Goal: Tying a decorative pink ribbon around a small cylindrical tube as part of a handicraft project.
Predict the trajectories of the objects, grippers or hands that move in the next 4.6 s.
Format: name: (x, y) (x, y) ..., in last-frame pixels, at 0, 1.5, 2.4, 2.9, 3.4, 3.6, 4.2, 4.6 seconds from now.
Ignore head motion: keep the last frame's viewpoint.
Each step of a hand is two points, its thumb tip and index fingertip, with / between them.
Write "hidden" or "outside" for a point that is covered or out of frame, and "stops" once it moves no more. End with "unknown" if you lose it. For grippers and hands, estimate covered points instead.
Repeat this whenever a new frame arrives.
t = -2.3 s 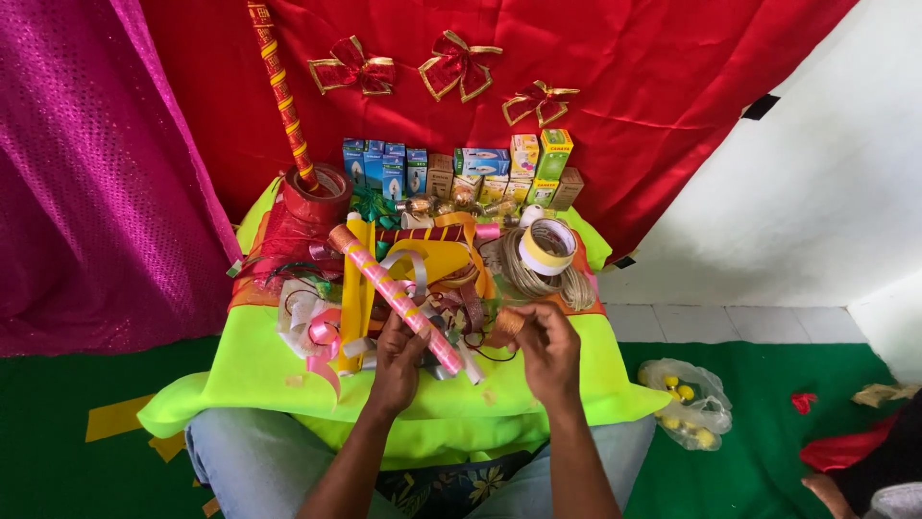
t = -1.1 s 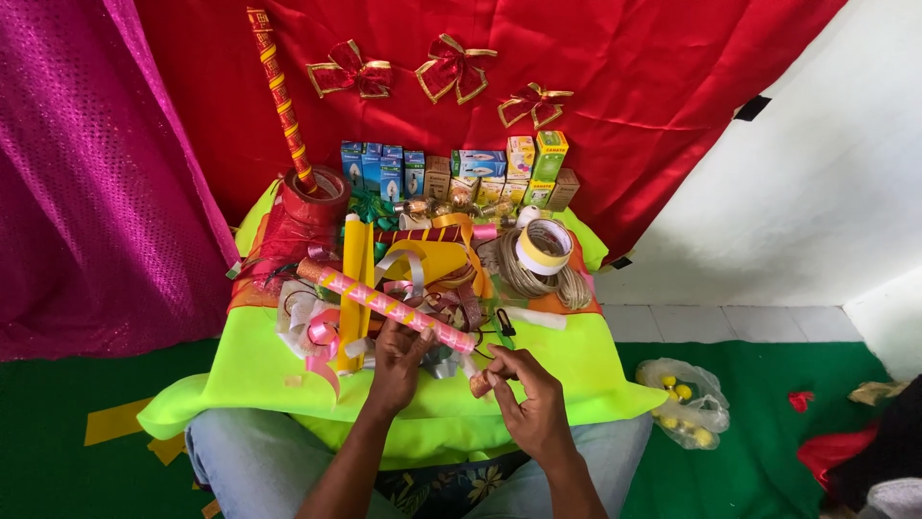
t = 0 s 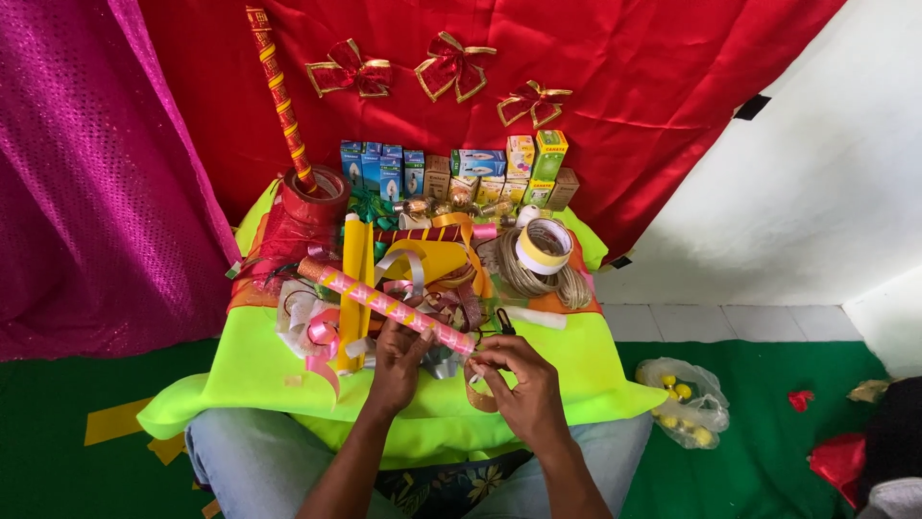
pink tube with yellow spiral stripe: (388, 306) (386, 308) (383, 318) (382, 322) (379, 327) (378, 327) (373, 325) (391, 317)
copper glitter ribbon strip: (480, 392) (453, 390) (448, 389) (449, 389) (452, 380) (455, 378) (481, 341) (480, 339)
left hand: (432, 332)/(422, 300) (433, 329)/(424, 319) (431, 337)/(425, 312) (439, 345)/(429, 329) (438, 348)/(429, 334) (438, 349)/(423, 333) (440, 349)/(423, 333) (443, 348)/(430, 321)
right hand: (478, 368)/(476, 355) (475, 373)/(475, 367) (468, 378)/(469, 372) (470, 379)/(472, 371) (469, 374)/(468, 367) (476, 369)/(476, 359) (509, 327)/(515, 311) (507, 322)/(511, 309)

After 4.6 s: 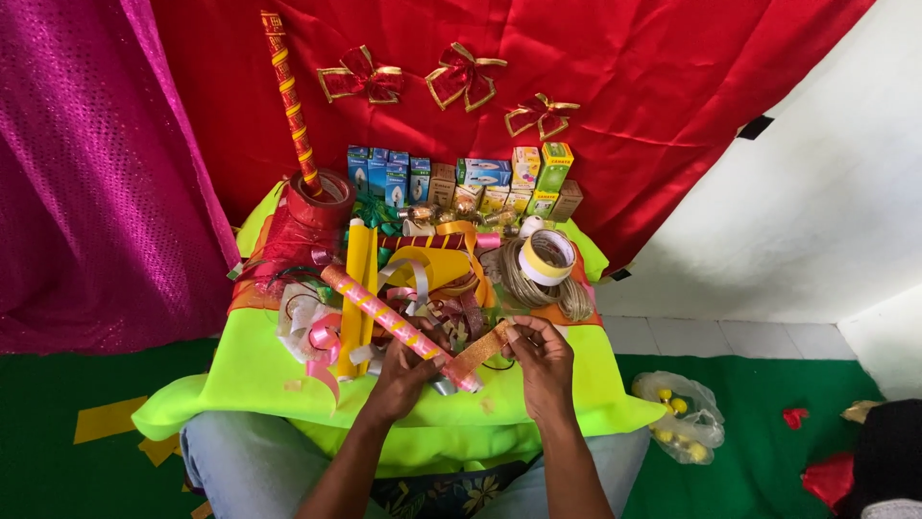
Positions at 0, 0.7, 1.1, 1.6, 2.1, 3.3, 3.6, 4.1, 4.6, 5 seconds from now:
pink tube with yellow spiral stripe: (395, 324) (382, 327) (383, 328) (389, 323) (390, 318) (390, 322) (385, 320) (390, 281) (407, 284) (404, 282)
copper glitter ribbon strip: (483, 349) (453, 385) (456, 388) (475, 361) (473, 346) (475, 368) (484, 355) (486, 321) (495, 327) (481, 344)
left hand: (446, 357)/(433, 329) (443, 351)/(431, 337) (441, 346)/(432, 333) (433, 344)/(434, 330) (451, 363)/(434, 329) (451, 351)/(439, 336) (450, 357)/(424, 329) (459, 322)/(439, 288) (474, 326)/(455, 291) (470, 321)/(446, 289)
right hand: (510, 333)/(514, 320) (474, 366)/(472, 356) (477, 371)/(475, 367) (506, 338)/(506, 334) (491, 317)/(494, 317) (470, 382)/(480, 361) (494, 352)/(493, 349) (496, 318)/(492, 313) (500, 322)/(487, 319) (487, 338)/(484, 317)

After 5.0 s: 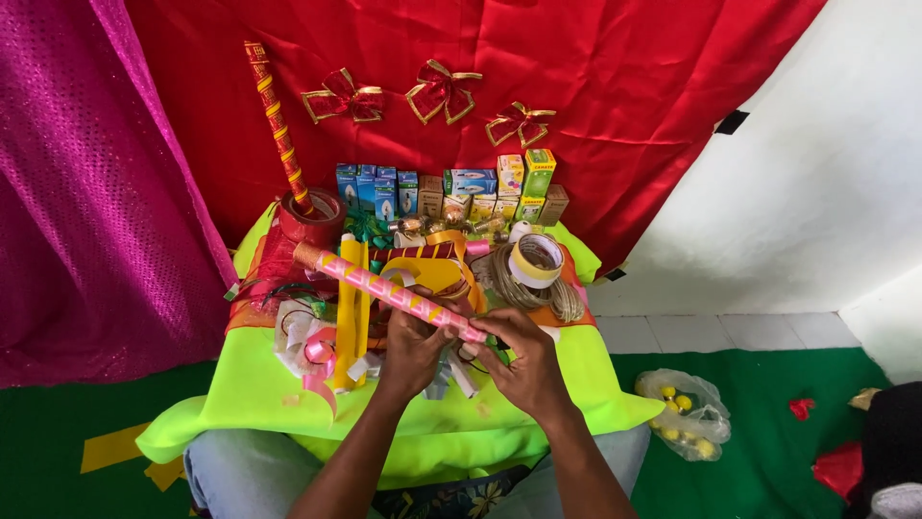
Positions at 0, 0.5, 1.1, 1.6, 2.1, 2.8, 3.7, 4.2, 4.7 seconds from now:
pink tube with yellow spiral stripe: (390, 293) (397, 291) (394, 272) (376, 261) (361, 269) (387, 314) (391, 321) stops
copper glitter ribbon strip: (468, 349) (470, 347) (493, 315) (477, 277) (462, 258) (477, 320) (478, 353) (479, 355) (475, 370)
left hand: (457, 327)/(434, 297) (474, 323)/(446, 287) (483, 303)/(447, 266) (456, 272)/(421, 253) (450, 283)/(409, 259) (464, 325)/(431, 304) (470, 332)/(443, 315) (465, 330)/(441, 315) (466, 329)/(450, 323)
right hand: (473, 343)/(470, 322) (484, 334)/(480, 319) (498, 309)/(503, 295) (472, 321)/(473, 300) (499, 304)/(510, 283) (482, 333)/(475, 318) (482, 338)/(474, 316) (487, 342)/(480, 316) (481, 354)/(481, 326)

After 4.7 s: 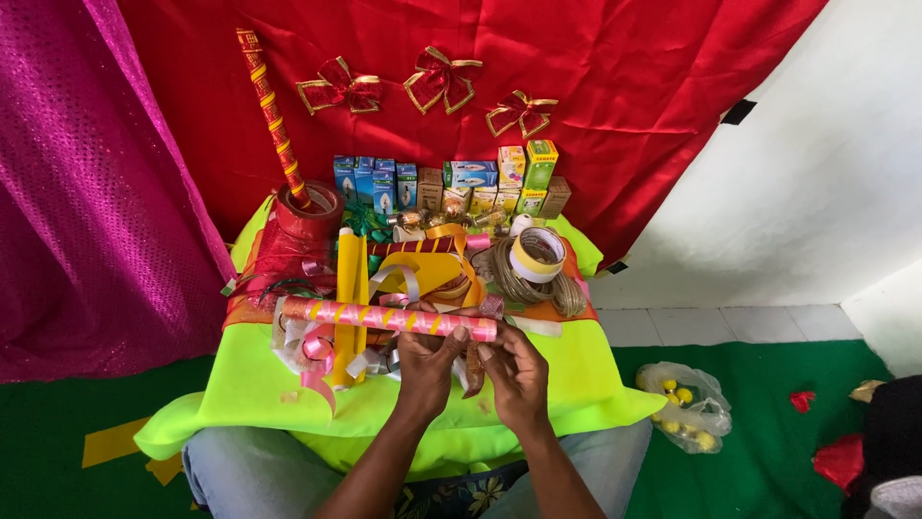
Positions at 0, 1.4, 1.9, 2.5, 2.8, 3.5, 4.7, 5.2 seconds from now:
pink tube with yellow spiral stripe: (389, 319) (377, 320) (378, 322) (385, 335) (386, 338) (380, 343) stops
copper glitter ribbon strip: (475, 368) (462, 351) (469, 368) (477, 346) (482, 350) (483, 339) (477, 359) (479, 366)
left hand: (466, 326)/(449, 320) (446, 324)/(433, 320) (451, 327)/(432, 342) (461, 349)/(439, 333) (469, 349)/(450, 338) (480, 367)/(447, 348) (479, 372)/(451, 352) (477, 376)/(450, 352)
right hand: (481, 351)/(481, 323) (476, 372)/(465, 355) (482, 371)/(470, 355) (487, 356)/(480, 343) (491, 358)/(485, 344) (483, 357)/(494, 346) (480, 381)/(478, 358) (483, 383)/(479, 357)

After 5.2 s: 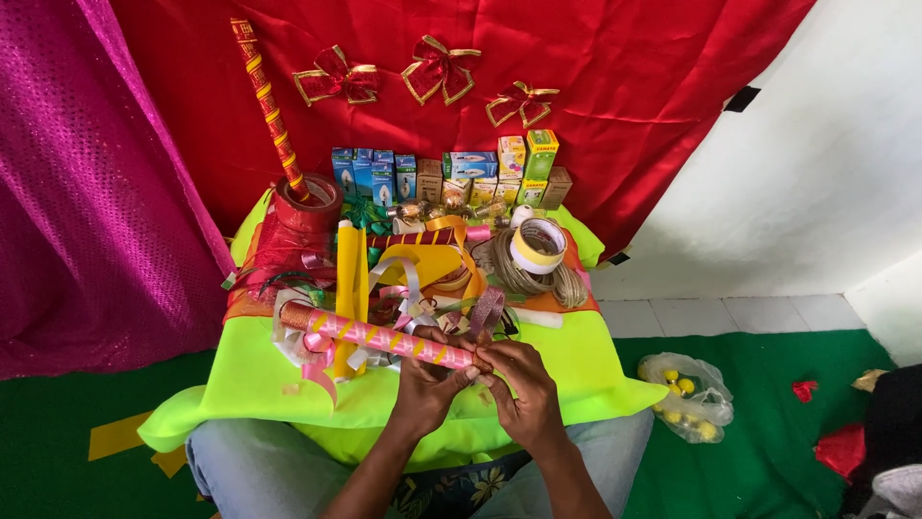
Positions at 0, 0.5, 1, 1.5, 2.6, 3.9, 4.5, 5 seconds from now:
pink tube with yellow spiral stripe: (383, 339) (385, 340) (393, 330) (393, 326) (407, 327) (395, 328) stops
left hand: (477, 369)/(451, 346) (476, 371)/(450, 348) (465, 354)/(444, 341) (466, 348)/(450, 349) (468, 361)/(451, 349) (473, 346)/(463, 341) stops
right hand: (483, 376)/(479, 350) (481, 378)/(477, 353) (476, 377)/(473, 343) (482, 359)/(478, 337) (497, 356)/(490, 352) (479, 369)/(474, 373) (479, 376)/(466, 374) (479, 378)/(487, 368)

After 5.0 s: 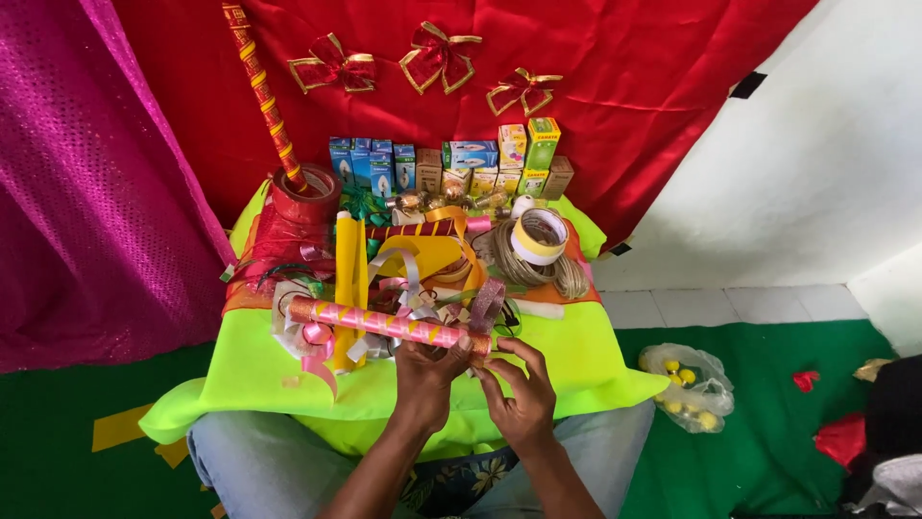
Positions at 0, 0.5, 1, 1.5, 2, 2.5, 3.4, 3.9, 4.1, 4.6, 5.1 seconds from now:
pink tube with yellow spiral stripe: (390, 326) (396, 328) (395, 332) (398, 312) (411, 285) (410, 288) (380, 308) (390, 311) stops
copper glitter ribbon strip: (480, 343) (484, 348) (482, 352) (484, 358) (466, 356) (466, 360) (462, 337) stops
left hand: (472, 339)/(459, 339) (475, 340)/(463, 341) (475, 343)/(458, 345) (481, 351)/(471, 339) (462, 339)/(455, 316) (453, 334)/(458, 308) (447, 334)/(442, 311) (441, 347)/(438, 333) (449, 343)/(447, 327) (446, 340)/(447, 324) (445, 336)/(444, 318)
right hand: (480, 370)/(488, 360) (494, 366)/(492, 359) (486, 360)/(493, 348) (487, 357)/(487, 353) (465, 373)/(473, 357) (466, 375)/(472, 357) (464, 351)/(472, 334) stops

